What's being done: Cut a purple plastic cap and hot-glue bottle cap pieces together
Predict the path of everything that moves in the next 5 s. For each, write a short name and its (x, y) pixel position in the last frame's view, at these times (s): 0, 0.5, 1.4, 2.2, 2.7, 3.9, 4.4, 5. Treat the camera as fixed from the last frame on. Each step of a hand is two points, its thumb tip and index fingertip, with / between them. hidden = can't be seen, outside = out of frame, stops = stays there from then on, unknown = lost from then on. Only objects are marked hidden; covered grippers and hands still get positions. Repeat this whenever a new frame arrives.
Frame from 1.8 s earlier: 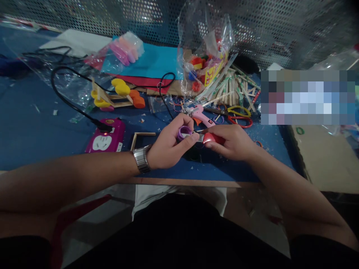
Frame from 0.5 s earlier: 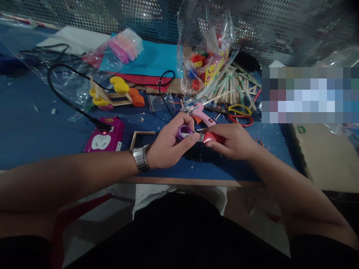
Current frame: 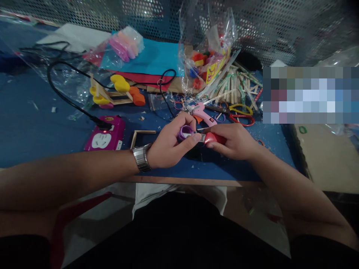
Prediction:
left hand: (201, 135)/(194, 133) (200, 136)/(194, 134) (200, 137)/(194, 134) (200, 137)/(195, 135) (202, 139)/(195, 137) (194, 135)/(196, 135) (192, 140)/(196, 136) (199, 141)/(199, 141)

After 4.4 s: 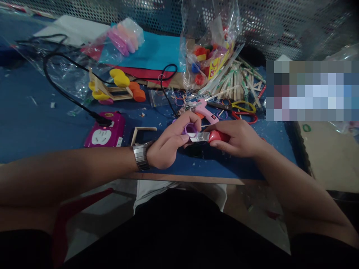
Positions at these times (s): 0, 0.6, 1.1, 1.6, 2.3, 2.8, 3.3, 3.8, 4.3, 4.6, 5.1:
purple plastic cap: (191, 130) (192, 134) (194, 136) (194, 137) (196, 139) (196, 137) (187, 133) (191, 135) (193, 137) (191, 140) (191, 141)
left hand: (194, 137)/(198, 133) (201, 138)/(201, 138) (204, 143)/(202, 140) (205, 143)/(202, 139) (208, 146)/(204, 140) (209, 142)/(202, 139) (202, 132)/(193, 131) (202, 135)/(199, 137) (201, 145)/(199, 136) (209, 151)/(198, 138) (213, 153)/(196, 137)
right hand: (208, 146)/(204, 134) (209, 148)/(204, 136) (209, 149)/(205, 137) (208, 149)/(206, 139) (207, 152)/(204, 139) (207, 151)/(207, 139) (209, 150)/(211, 140) (209, 150)/(205, 135) (208, 149)/(207, 137) (207, 150)/(206, 138) (205, 153)/(205, 142)

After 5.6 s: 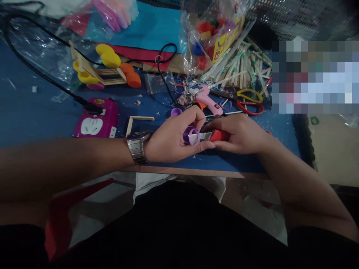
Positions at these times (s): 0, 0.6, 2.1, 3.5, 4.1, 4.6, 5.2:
purple plastic cap: (192, 136) (192, 139) (192, 141) (193, 140) (194, 143) stops
left hand: (218, 150)/(196, 133) (214, 150)/(198, 139) (213, 150)/(198, 141) (213, 147)/(198, 135) (211, 150)/(201, 141) (211, 152)/(201, 143) (211, 152)/(200, 144)

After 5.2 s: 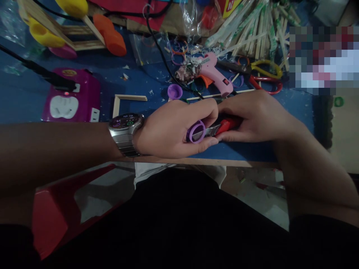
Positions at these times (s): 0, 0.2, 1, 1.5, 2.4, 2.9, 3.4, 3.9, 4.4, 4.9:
purple plastic cap: (196, 132) (196, 132) (198, 138) (199, 137) (199, 136) (199, 136) (201, 140) (202, 141) stops
left hand: (217, 140)/(204, 129) (218, 142)/(203, 130) (212, 147)/(209, 133) (213, 146)/(210, 132) (212, 144)/(210, 130) (213, 144)/(211, 130) (211, 148)/(211, 135) (209, 150)/(214, 136) (209, 150)/(211, 139) (210, 151)/(208, 139)
right hand: (212, 141)/(205, 121) (212, 142)/(205, 121) (212, 144)/(209, 127) (212, 142)/(207, 125) (213, 145)/(208, 125) (212, 145)/(208, 125) (212, 142)/(208, 123) (214, 139)/(206, 121) stops

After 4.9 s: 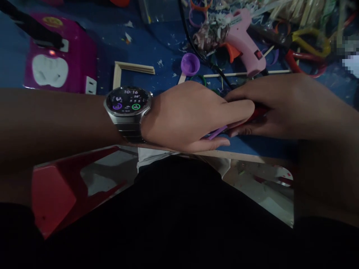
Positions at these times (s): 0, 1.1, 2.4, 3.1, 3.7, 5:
purple plastic cap: (217, 132) (218, 114) (214, 131) (217, 135) (216, 140) (215, 143)
left hand: (226, 142)/(224, 128) (239, 129)/(229, 112) (226, 137)/(230, 121) (233, 143)/(225, 125) (225, 143)/(221, 135) (222, 144)/(224, 135)
right hand: (230, 128)/(223, 106) (236, 132)/(231, 105) (233, 139)/(227, 113) (230, 134)/(223, 110) (230, 132)/(224, 108) (235, 131)/(224, 108)

